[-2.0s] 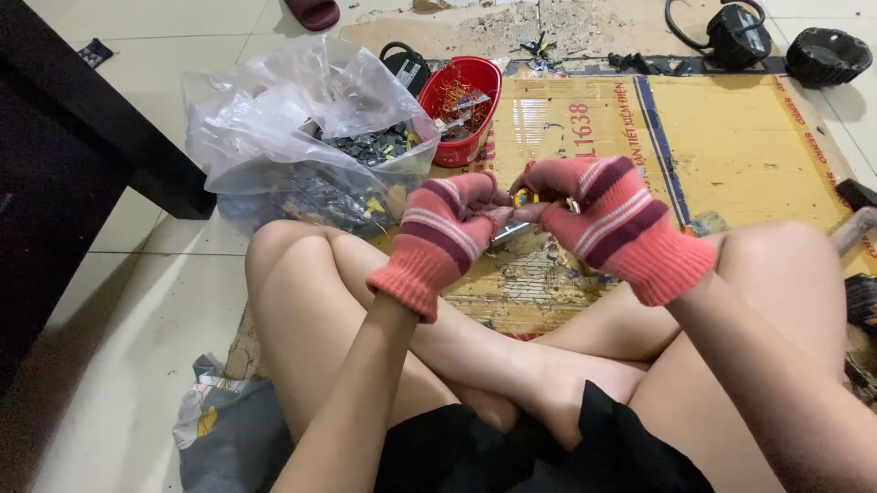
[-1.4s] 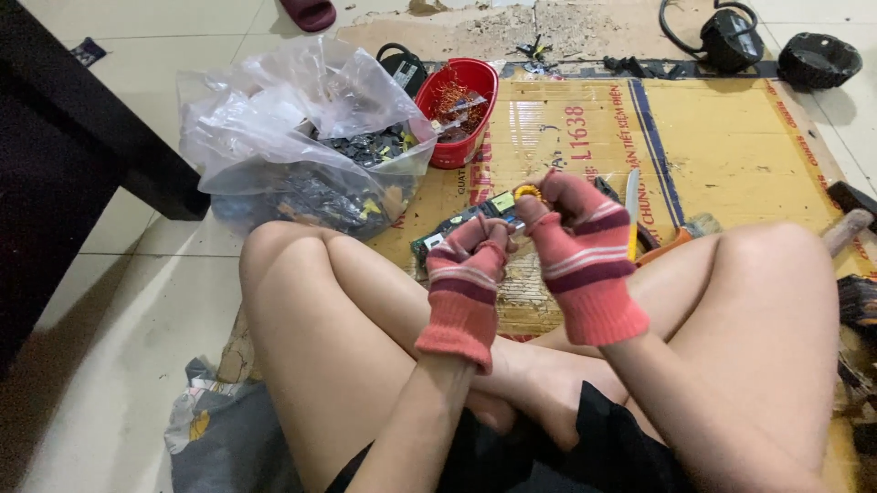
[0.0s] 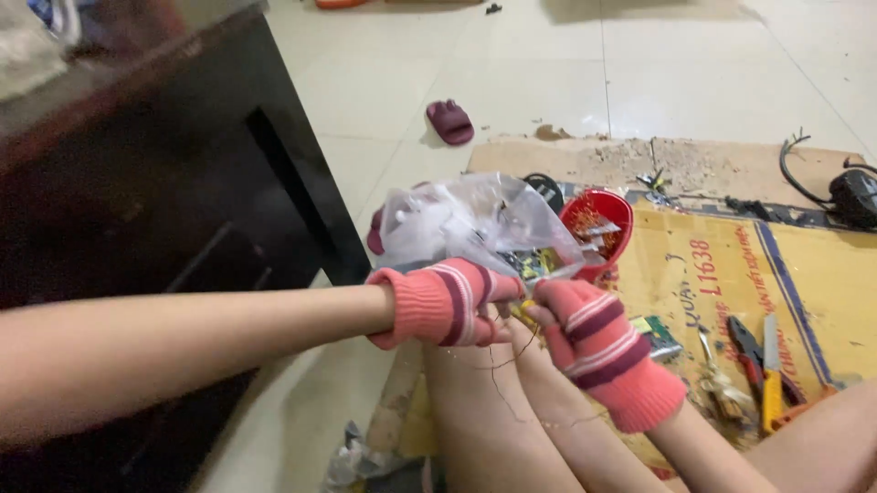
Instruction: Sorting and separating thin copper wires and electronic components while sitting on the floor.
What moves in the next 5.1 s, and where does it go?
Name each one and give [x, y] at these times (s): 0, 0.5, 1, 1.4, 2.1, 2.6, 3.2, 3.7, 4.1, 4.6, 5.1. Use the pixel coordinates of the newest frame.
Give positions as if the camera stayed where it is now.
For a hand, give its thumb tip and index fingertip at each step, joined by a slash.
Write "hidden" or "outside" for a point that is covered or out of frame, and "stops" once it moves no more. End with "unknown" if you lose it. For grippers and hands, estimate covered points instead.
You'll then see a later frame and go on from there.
yellow ring coil with copper wire: [523, 311] [476, 272] [465, 259] [475, 268] [614, 343] [759, 366] [743, 393] [682, 390] [672, 389] [658, 387] [687, 370]
left hand: [483, 337]/[509, 320] [426, 286]/[457, 269] [432, 283]/[445, 268] [447, 282]/[455, 267] [608, 353]/[626, 347] [786, 391]/[786, 384] [742, 407]/[747, 394] [681, 403]/[672, 395] [658, 407]/[665, 410] [663, 392]/[672, 374] [686, 379]/[689, 358]
right hand: [526, 304]/[535, 305] [469, 273]/[487, 278] [456, 259]/[478, 265] [467, 264]/[488, 274] [612, 329]/[622, 343] [756, 351]/[760, 364] [850, 317]/[836, 321] [708, 410]/[704, 410] [682, 416]/[681, 412] [677, 382]/[679, 397] [717, 362]/[711, 365]

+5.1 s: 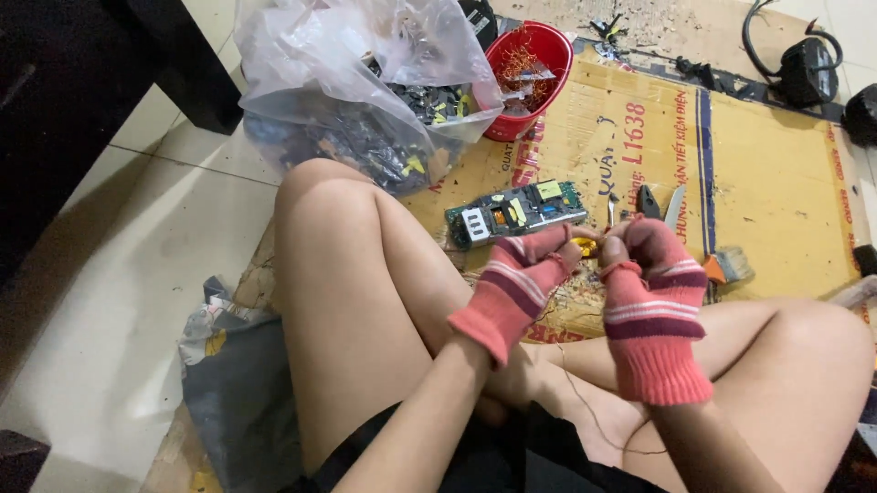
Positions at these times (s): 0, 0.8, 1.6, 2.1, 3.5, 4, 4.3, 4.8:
yellow ring coil with copper wire: [585, 246] [566, 243] [578, 216] hidden hidden [490, 224] [499, 221] [532, 240]
left hand: [582, 256]/[592, 235] [568, 256]/[562, 245] [578, 217]/[570, 208] [587, 239]/[584, 223] [574, 238]/[564, 218] [494, 234]/[485, 223] [501, 231]/[501, 227] [539, 247]/[540, 233]
right hand: [617, 238]/[609, 242] [587, 264]/[576, 237] [614, 207]/[613, 216] [582, 251]/[595, 253] [639, 158]/[619, 161] [790, 197]/[749, 201] [628, 219]/[644, 258] [570, 265]/[569, 251]

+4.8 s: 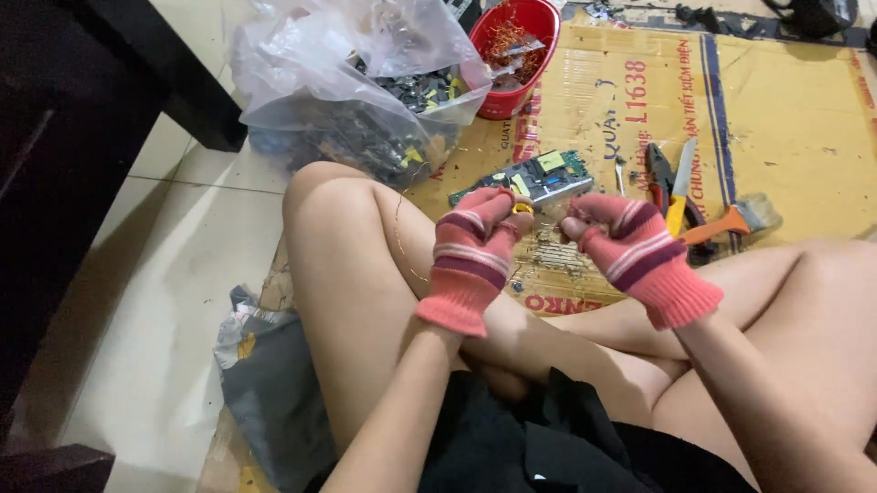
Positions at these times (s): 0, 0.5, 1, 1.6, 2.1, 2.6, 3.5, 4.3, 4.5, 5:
yellow ring coil with copper wire: [522, 208] [545, 219] [574, 234] [576, 270] [579, 269] [625, 261] hidden [627, 253] [552, 237] [475, 213]
left hand: [528, 213]/[528, 199] [542, 225]/[551, 204] [578, 242]/[583, 214] [567, 262]/[570, 241] [571, 271]/[572, 241] [609, 282]/[609, 246] [646, 306]/[651, 254] [619, 265]/[617, 241] [553, 250]/[547, 242] [472, 221]/[480, 212]
right hand: [564, 228]/[562, 214] [558, 251]/[542, 243] [569, 247]/[552, 237] [588, 276]/[580, 267] [597, 278]/[582, 272] [638, 251]/[646, 247] [683, 217]/[644, 214] [715, 162]/[662, 165] [804, 151]/[744, 140] [721, 161]/[675, 242]

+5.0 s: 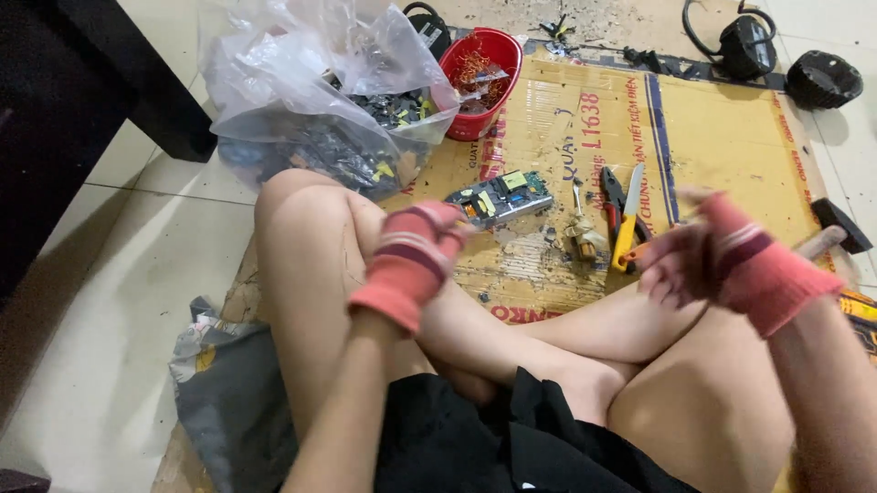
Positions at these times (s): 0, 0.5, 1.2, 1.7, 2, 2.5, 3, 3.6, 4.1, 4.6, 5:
yellow ring coil with copper wire: [462, 225] [514, 237] [519, 200] [550, 210] [560, 210] [521, 206] [506, 193] [461, 190] [470, 201] [479, 204] [490, 209]
left hand: [459, 232]/[467, 224] [518, 252]/[511, 241] [523, 208]/[528, 186] [551, 206]/[553, 188] [562, 218]/[570, 197] [522, 212]/[528, 193] [503, 193]/[511, 182] [442, 193]/[476, 178] [446, 187]/[472, 192] [449, 200]/[487, 205] [474, 206]/[496, 231]
right hand: [685, 187]/[645, 260] [544, 208]/[548, 185] [542, 236]/[538, 253] [524, 236]/[521, 243] [527, 228]/[522, 234] [539, 236]/[540, 238] [534, 224]/[534, 233] [519, 202]/[517, 208] [494, 229]/[497, 229] [502, 245]/[504, 234] [501, 244]/[509, 233]

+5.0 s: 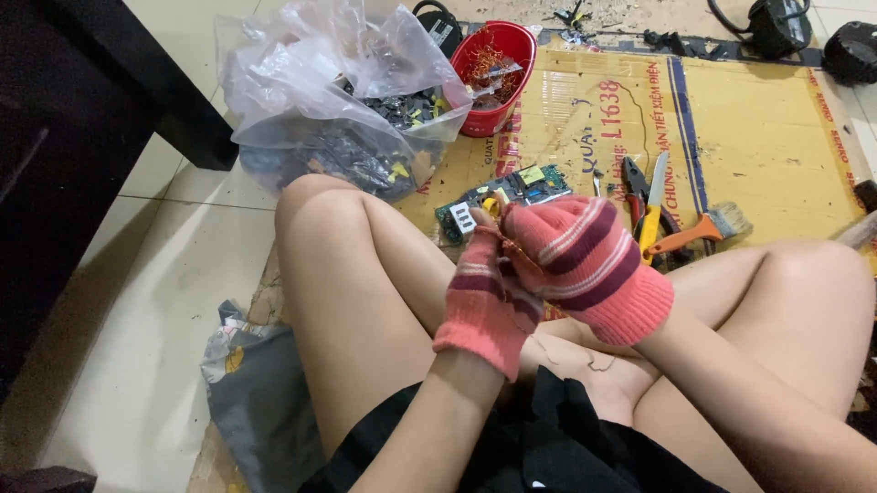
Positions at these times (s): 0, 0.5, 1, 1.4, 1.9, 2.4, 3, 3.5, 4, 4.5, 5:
yellow ring coil with copper wire: [491, 205] [480, 202] [515, 213] [562, 216] [613, 220] [632, 227] [622, 260] [635, 213] [624, 227] [615, 240] [440, 181]
left hand: [475, 204]/[498, 228] [469, 204]/[489, 205] [512, 224]/[526, 212] [555, 226]/[566, 212] [600, 225]/[613, 220] [623, 239]/[621, 235] [632, 235]/[632, 235] [643, 222]/[636, 226] [632, 213]/[629, 204] [610, 224]/[607, 211] [459, 184]/[450, 187]
right hand: [503, 241]/[512, 229] [518, 239]/[515, 199] [588, 209]/[565, 180] [556, 243]/[543, 223] [617, 217]/[626, 213] [643, 215]/[635, 207] [642, 277]/[643, 295] [647, 202]/[638, 222] [620, 244]/[609, 200] [714, 143]/[680, 164] outside

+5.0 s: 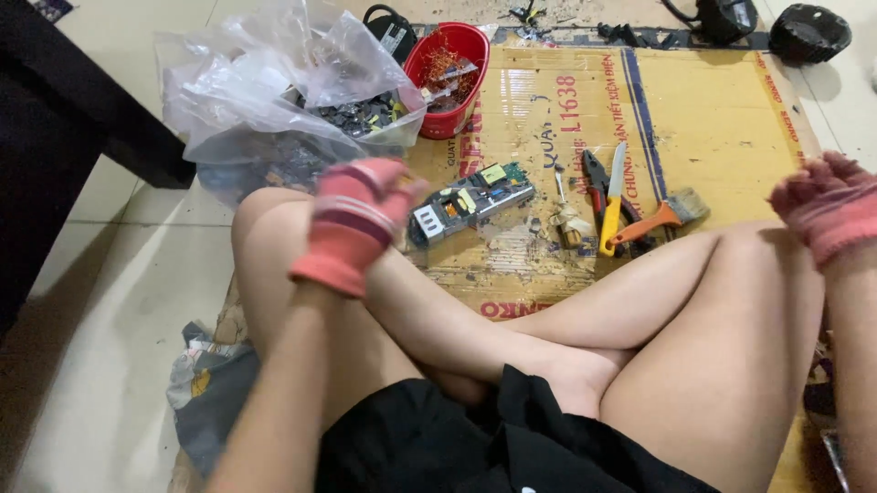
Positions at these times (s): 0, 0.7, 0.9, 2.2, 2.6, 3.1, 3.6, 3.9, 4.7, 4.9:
yellow ring coil with copper wire: [407, 183] [462, 197] [478, 191] [589, 206] [532, 210] [350, 129] [550, 237] [548, 241] [545, 240] [555, 234]
left hand: [419, 187]/[411, 190] [469, 210]/[463, 198] [493, 200]/[481, 200] [592, 208]/[607, 192] [497, 196]/[506, 193] [374, 136]/[385, 135] [538, 249]/[536, 231] [529, 255]/[532, 245] [556, 251]/[553, 235] [553, 249]/[544, 233]
right hand: [834, 158]/[835, 160] [503, 185]/[463, 151] [508, 209]/[503, 195] [555, 261]/[548, 233] [551, 216]/[545, 208] [651, 264]/[628, 257] [560, 253]/[556, 255] [566, 250]/[557, 239] [583, 240]/[577, 239] [586, 215]/[602, 231]

